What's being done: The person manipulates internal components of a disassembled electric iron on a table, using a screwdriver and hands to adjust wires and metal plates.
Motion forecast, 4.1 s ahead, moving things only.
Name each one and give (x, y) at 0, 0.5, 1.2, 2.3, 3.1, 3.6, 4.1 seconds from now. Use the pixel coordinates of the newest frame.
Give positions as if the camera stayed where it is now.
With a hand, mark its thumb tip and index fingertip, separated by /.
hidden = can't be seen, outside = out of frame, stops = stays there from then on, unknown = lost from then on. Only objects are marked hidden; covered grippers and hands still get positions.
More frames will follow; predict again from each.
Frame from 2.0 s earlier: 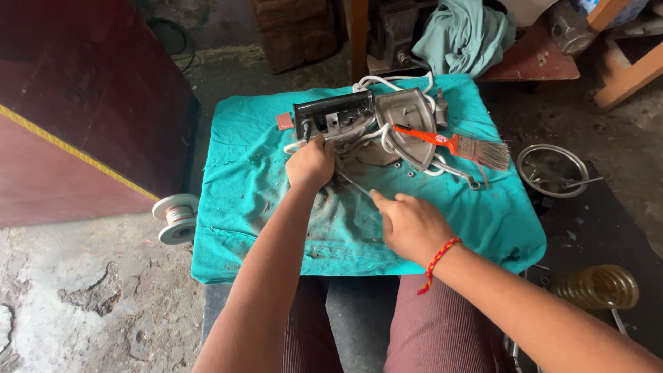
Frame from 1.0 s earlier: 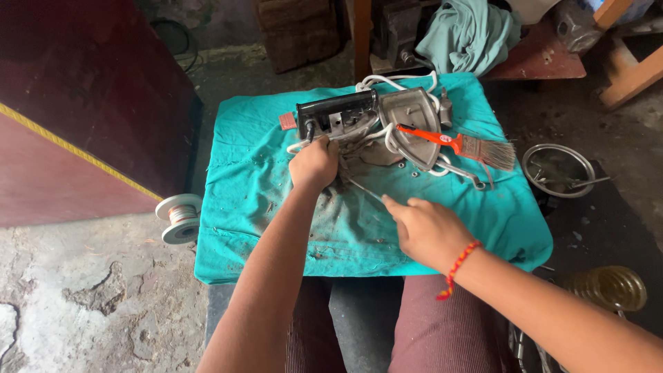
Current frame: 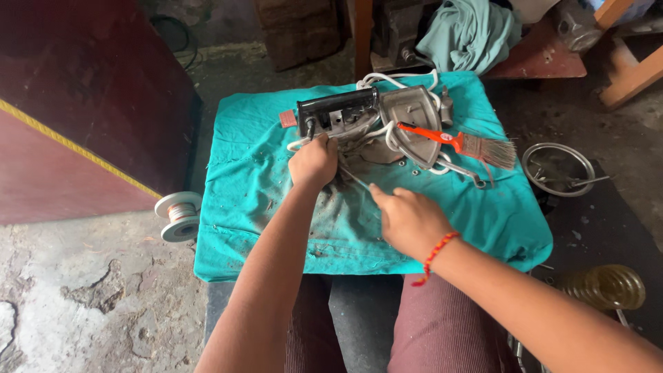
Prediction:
yellow-handled screwdriver: (368, 188) (360, 184) (361, 187) (362, 179) (345, 186) (363, 179) (366, 175)
left hand: (334, 139)/(328, 146) (332, 139)/(327, 147) (329, 137)/(325, 147) (335, 159)/(325, 144) (335, 165)/(326, 145) stops
right hand: (387, 212)/(371, 187) (378, 211)/(365, 185) (375, 212)/(367, 190) (369, 193)/(365, 176) (356, 195)/(352, 180) (365, 194)/(361, 179) (362, 190)/(362, 174)

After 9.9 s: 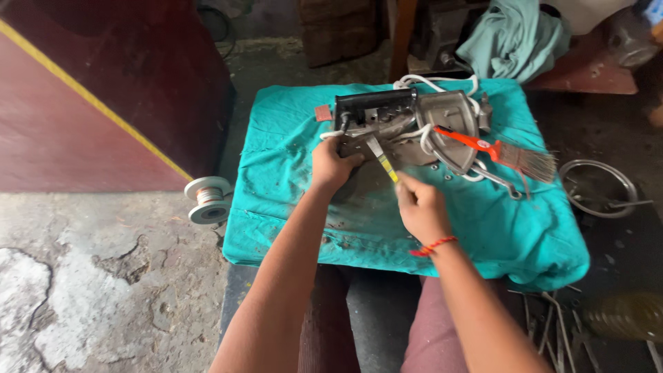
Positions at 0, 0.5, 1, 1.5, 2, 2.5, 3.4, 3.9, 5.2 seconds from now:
yellow-handled screwdriver: (392, 173) (384, 175) (373, 182) (398, 173) (377, 181) (390, 174) (379, 181) (379, 181) (396, 165)

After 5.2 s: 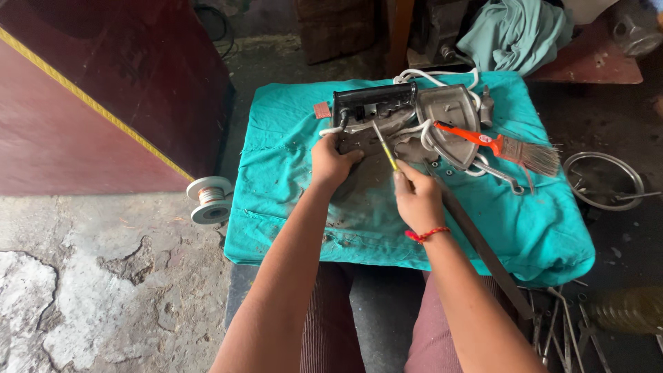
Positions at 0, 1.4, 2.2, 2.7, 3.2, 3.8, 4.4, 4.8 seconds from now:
yellow-handled screwdriver: (393, 162) (469, 152) stops
long flat metal file: (481, 247) (479, 241) (496, 163) (423, 110) (420, 172) (399, 181) (381, 183) (385, 199)
dark cast-iron pressure plate: (366, 164) (358, 149) (359, 151) (369, 157) (369, 158) (367, 156) (363, 160) (362, 162)
left hand: (360, 155)/(349, 137) (344, 151)/(349, 132) (357, 149)/(351, 132) (374, 158)/(362, 126) (359, 143)/(357, 124) (361, 146)/(353, 133) (350, 142)/(335, 134) (349, 140)/(337, 132)
right hand: (387, 178)/(387, 166) (507, 254)/(462, 248) (489, 166)/(474, 159) (413, 131)/(423, 92) (425, 187)/(416, 157) (395, 181)/(388, 155) (380, 188)/(373, 160) (387, 210)/(375, 176)

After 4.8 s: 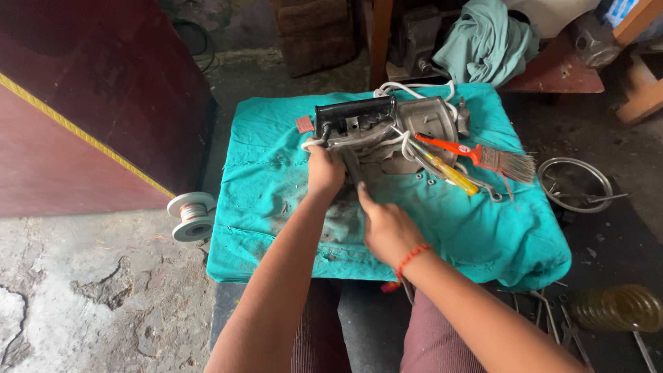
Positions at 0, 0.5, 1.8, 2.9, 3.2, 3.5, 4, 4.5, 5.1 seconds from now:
long flat metal file: (370, 207) (370, 212) (377, 189) (371, 194) (373, 197) (386, 194) (368, 173) (383, 192) (396, 194)
dark cast-iron pressure plate: (346, 171) (348, 172) (351, 173) (353, 170) (352, 172) (354, 173) (359, 173) (352, 173) (352, 174)
left hand: (332, 150)/(320, 142) (332, 149)/(319, 141) (337, 149)/(326, 145) (339, 147)/(340, 151) (337, 146)/(336, 153) (332, 144)/(334, 146) (356, 151)/(339, 158) (335, 153)/(333, 158) (341, 155)/(336, 161)
right hand: (372, 218)/(359, 184) (369, 219)/(360, 186) (372, 193)/(362, 167) (365, 182)/(373, 200) (363, 180)/(371, 197) (379, 183)/(388, 201) (364, 171)/(373, 181) (374, 201)/(364, 168) (391, 205)/(379, 173)

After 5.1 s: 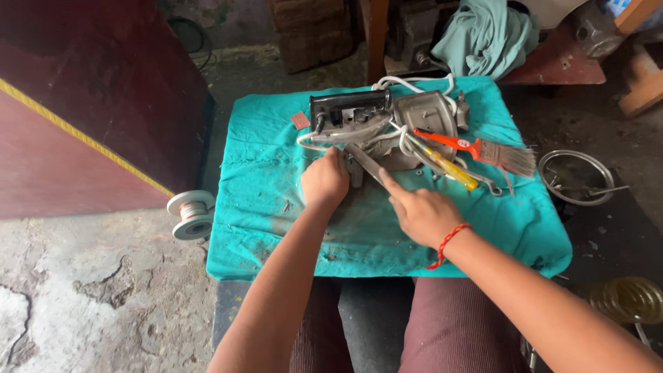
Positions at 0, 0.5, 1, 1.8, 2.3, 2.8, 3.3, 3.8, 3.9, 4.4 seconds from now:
long flat metal file: (398, 191) (396, 190) (405, 184) (382, 180) (374, 184) (366, 177) (372, 170) (373, 170) (364, 166) (397, 173)
right hand: (393, 202)/(381, 169) (394, 200)/(381, 169) (401, 191)/(387, 162) (378, 186)/(364, 160) (369, 190)/(359, 160) (363, 185)/(353, 153) (371, 178)/(359, 149) (374, 178)/(362, 152) (366, 171)/(350, 146) (390, 174)/(378, 172)

